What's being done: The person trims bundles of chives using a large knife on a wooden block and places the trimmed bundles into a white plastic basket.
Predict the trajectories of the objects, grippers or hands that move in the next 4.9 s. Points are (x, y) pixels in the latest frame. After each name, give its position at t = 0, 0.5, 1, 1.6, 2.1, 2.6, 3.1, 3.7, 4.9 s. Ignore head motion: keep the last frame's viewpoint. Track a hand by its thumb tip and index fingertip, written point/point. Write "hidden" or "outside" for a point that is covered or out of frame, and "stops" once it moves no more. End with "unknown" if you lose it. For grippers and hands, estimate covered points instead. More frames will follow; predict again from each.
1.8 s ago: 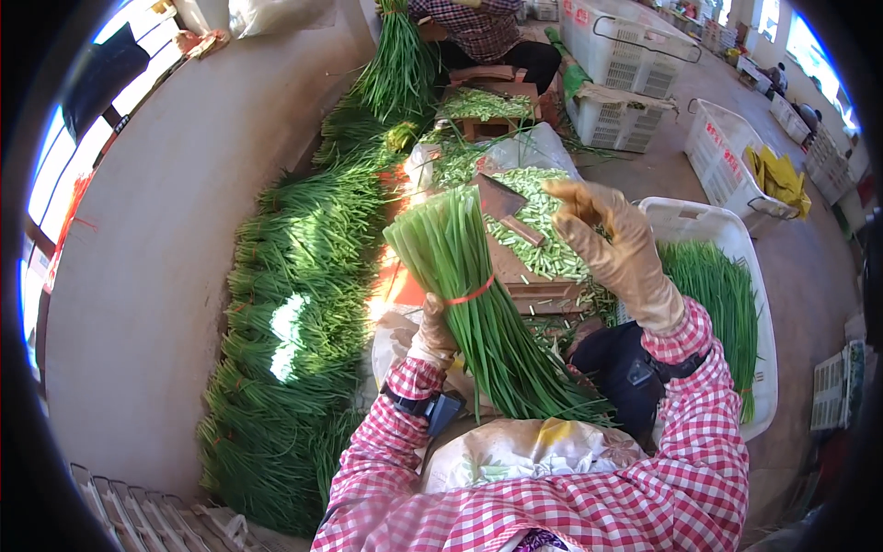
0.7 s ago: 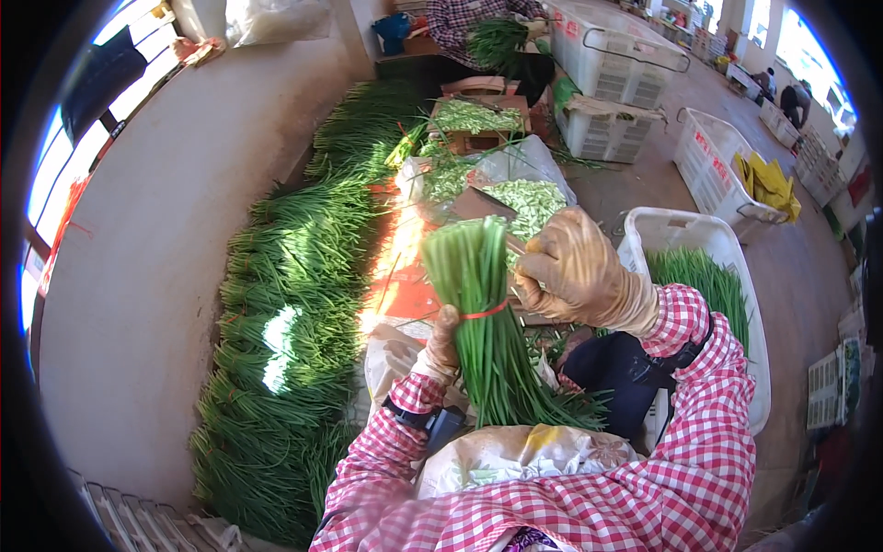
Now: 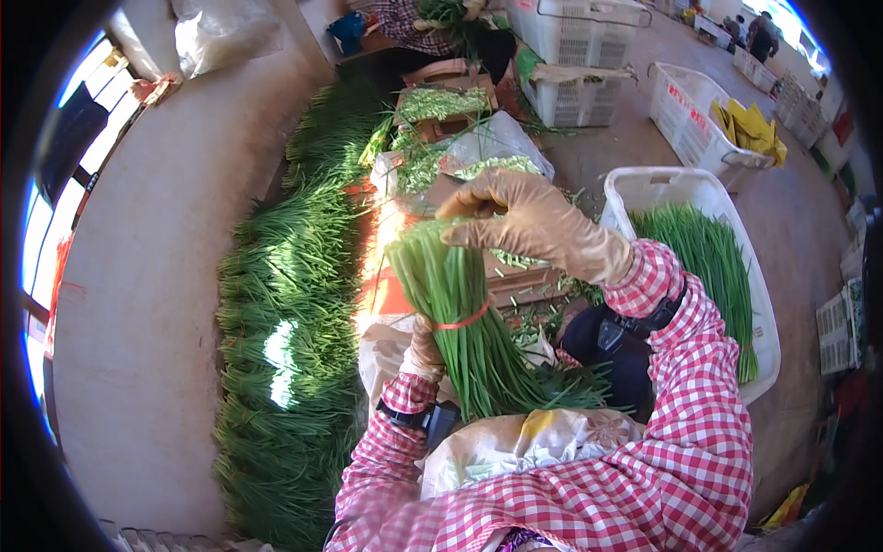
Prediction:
chive bundle with red tie: (469, 335) (472, 339) (468, 339) (479, 347) (483, 355) (454, 323) (528, 240) (547, 259) (717, 326)
left hand: (418, 321)/(463, 288) (417, 315)/(477, 282) (407, 315)/(473, 285) (426, 330)/(464, 293) (429, 345)/(445, 318) (374, 302)/(413, 273) (494, 266)/(487, 233) (564, 342)/(524, 255) (362, 284)/(364, 283)
right hand: (457, 240)/(452, 214) (473, 180)/(476, 181) (468, 252)/(476, 244) (467, 249)/(473, 242) (643, 80)/(635, 72) (450, 403)/(429, 305) (505, 328)/(513, 263) (566, 322)/(529, 273) (712, 365)/(718, 333)

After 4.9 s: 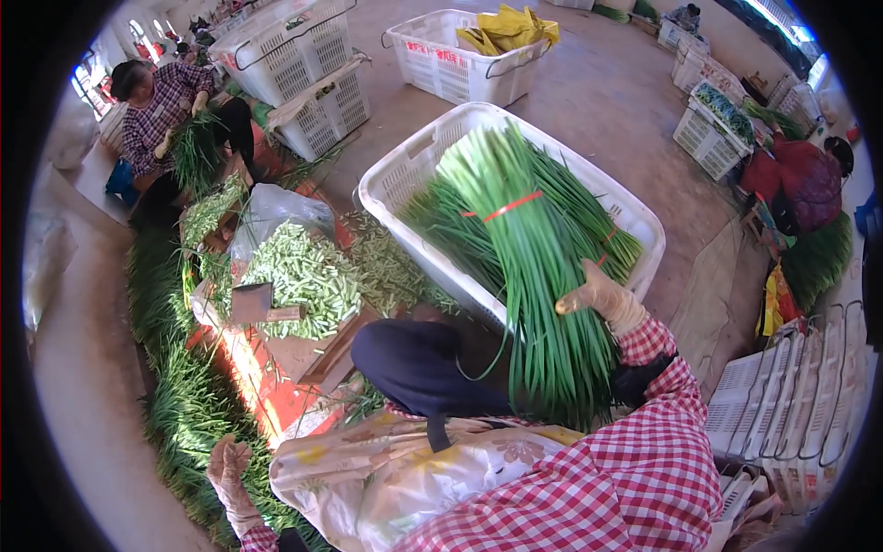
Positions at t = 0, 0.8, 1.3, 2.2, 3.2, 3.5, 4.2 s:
chive bundle with red tie: (535, 262) (524, 241) (517, 287) (469, 247) (461, 258) (489, 247) hidden
left hand: (224, 448)/(229, 440) (231, 451)/(232, 444) (244, 438)/(246, 430) (265, 548)/outside (303, 551)/(305, 551) (337, 544)/(342, 546) (416, 540)/(421, 532)
right hand: (554, 306)/(548, 260) (550, 284)/(561, 227) (585, 340)/(554, 337) (470, 260)/(485, 237) (444, 269)/(453, 244) (452, 225)/(448, 206) (291, 396)/(267, 387)

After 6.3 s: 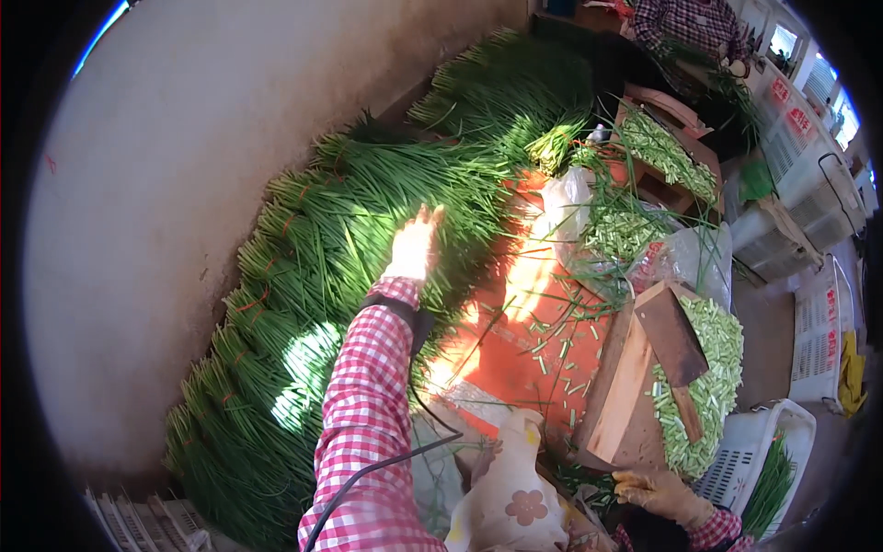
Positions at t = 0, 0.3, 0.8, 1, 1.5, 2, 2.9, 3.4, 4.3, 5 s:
chive bundle with red tie: (400, 179) (413, 170) (423, 200) (471, 319) (510, 375) (531, 341) outside outside outside outside
left hand: (427, 249)/(439, 213) (441, 218)/(468, 196) (413, 233)/(413, 215) (469, 431)/(478, 418) (497, 388)/(507, 380) (546, 334)/(517, 303) outside/(621, 493) outside/(633, 514) outside outside
right hand: (624, 495)/(618, 478) (655, 495)/(650, 483) (631, 489)/(629, 473) (629, 493)/(624, 477) (634, 511)/(631, 497) (642, 522)/(641, 509) outside/(626, 535) outside/(620, 545) outside outside

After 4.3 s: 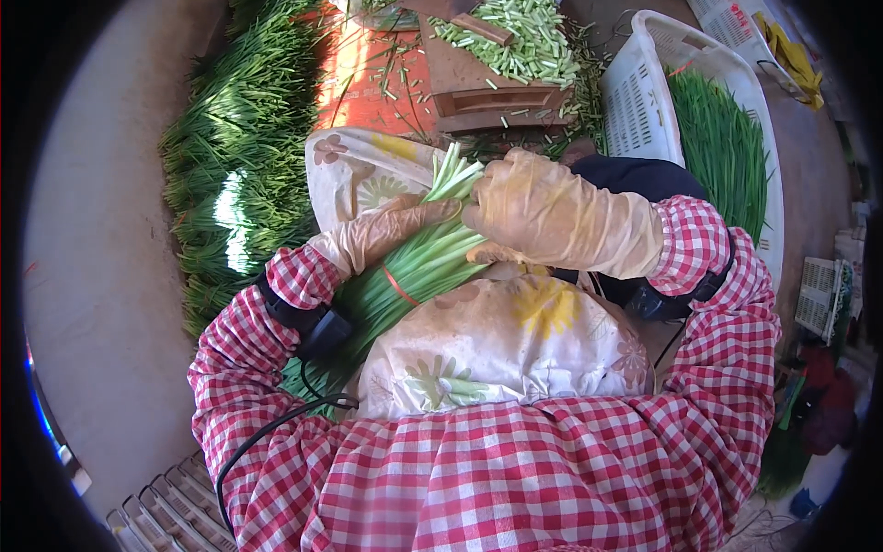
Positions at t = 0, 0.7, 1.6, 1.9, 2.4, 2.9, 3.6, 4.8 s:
chive bundle with red tie: (393, 283) (393, 279) (370, 282) (378, 293) (415, 277) (421, 272) (272, 181) (378, 113)
large cleaver with wooden handle: (462, 14) (462, 14) (462, 14) (462, 14) (462, 14) outside (481, 36) (519, 28)
left hand: (450, 204)/(457, 224) (425, 224)/(438, 219) (346, 255)/(369, 212) (370, 294)/(380, 220) (438, 328)/(425, 230) (422, 316)/(430, 256) (290, 127)/(309, 92) (482, 82)/(454, 61)
right hand: (479, 258)/(494, 218) (488, 167)/(486, 147) (452, 235)/(463, 242) (471, 272)/(475, 260) (474, 239)/(473, 232) (482, 25)/(493, 23) (514, 78)/(533, 92) (586, 76)/(599, 80)

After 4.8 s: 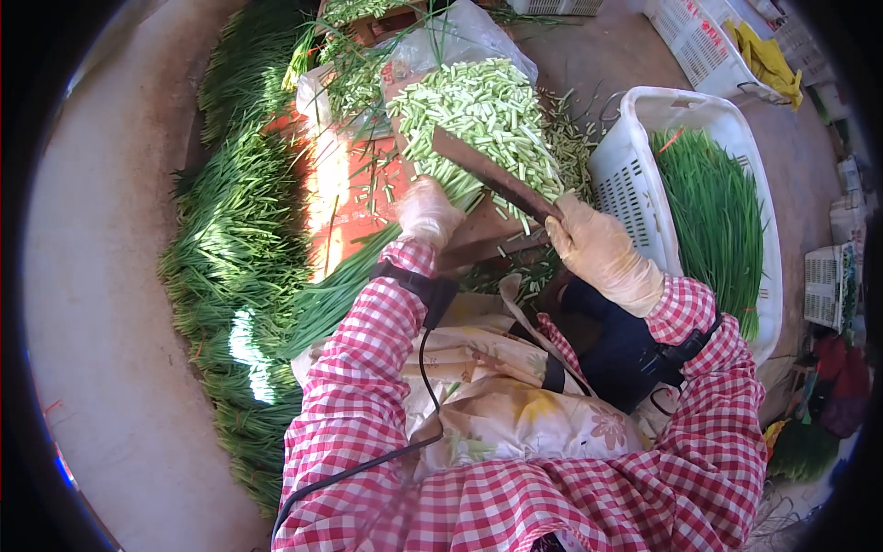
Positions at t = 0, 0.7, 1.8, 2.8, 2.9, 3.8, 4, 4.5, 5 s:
chive bundle with red tie: (370, 262) (375, 262) (375, 260) (373, 263) (373, 261) (376, 260) (365, 267) (308, 294) (441, 278)
large cleaver with wooden handle: (483, 168) (480, 163) (489, 176) (487, 190) (487, 193) (439, 159) (432, 168) hidden hidden
left hand: (458, 214)/(428, 196) (462, 223)/(428, 198) (459, 219)/(432, 200) (458, 220)/(432, 201) (462, 221)/(436, 201) (471, 220)/(440, 199) (466, 226)/(430, 192) (170, 249)/(225, 160) (251, 159)/(350, 81)
right hand: (552, 219)/(564, 217) (541, 215)/(555, 210) (550, 228)/(560, 229) (547, 232)/(559, 231) (546, 233)/(560, 231) (496, 198)/(503, 200) (490, 205)/(490, 197) (457, 168)/(461, 161) (537, 330)/(464, 258)

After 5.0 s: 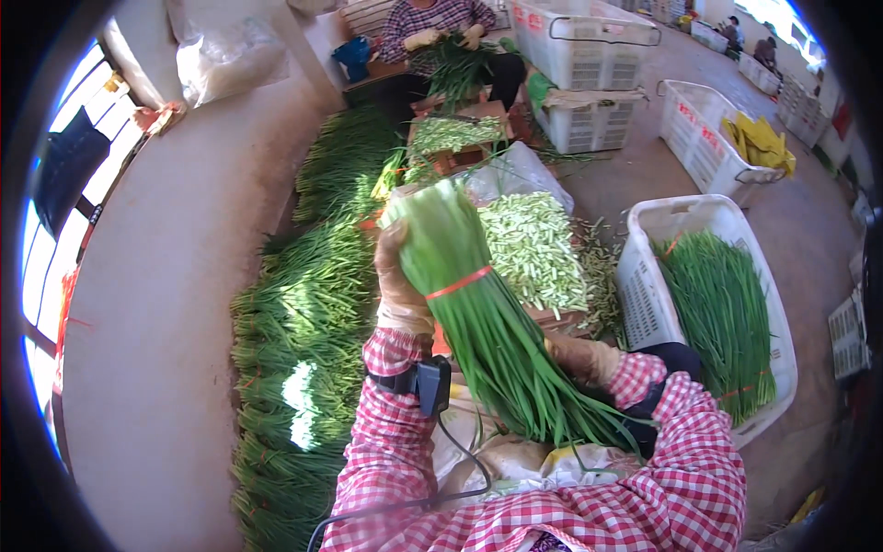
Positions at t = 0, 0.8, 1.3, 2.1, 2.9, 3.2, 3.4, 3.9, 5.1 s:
chive bundle with red tie: (480, 317) (668, 312) (489, 306) (525, 310) (487, 309) (467, 301) (478, 306) (462, 305) (442, 325)
left hand: (386, 221)/(439, 195) (500, 430)/(517, 384) (442, 285)/(454, 258) (519, 314)/(516, 265) (472, 248)/(490, 253) (445, 238)/(459, 235) (457, 246)/(468, 230) (437, 244)/(440, 239) (371, 273)/(420, 257)
right hand: (542, 357)/(499, 326) (567, 327)/(552, 318) (496, 335)/(512, 299) (527, 343)/(518, 307) (533, 306)/(530, 304) (499, 322)/(512, 261) (459, 309)/(477, 267) (456, 320)/(478, 345) (511, 370)/(507, 313)

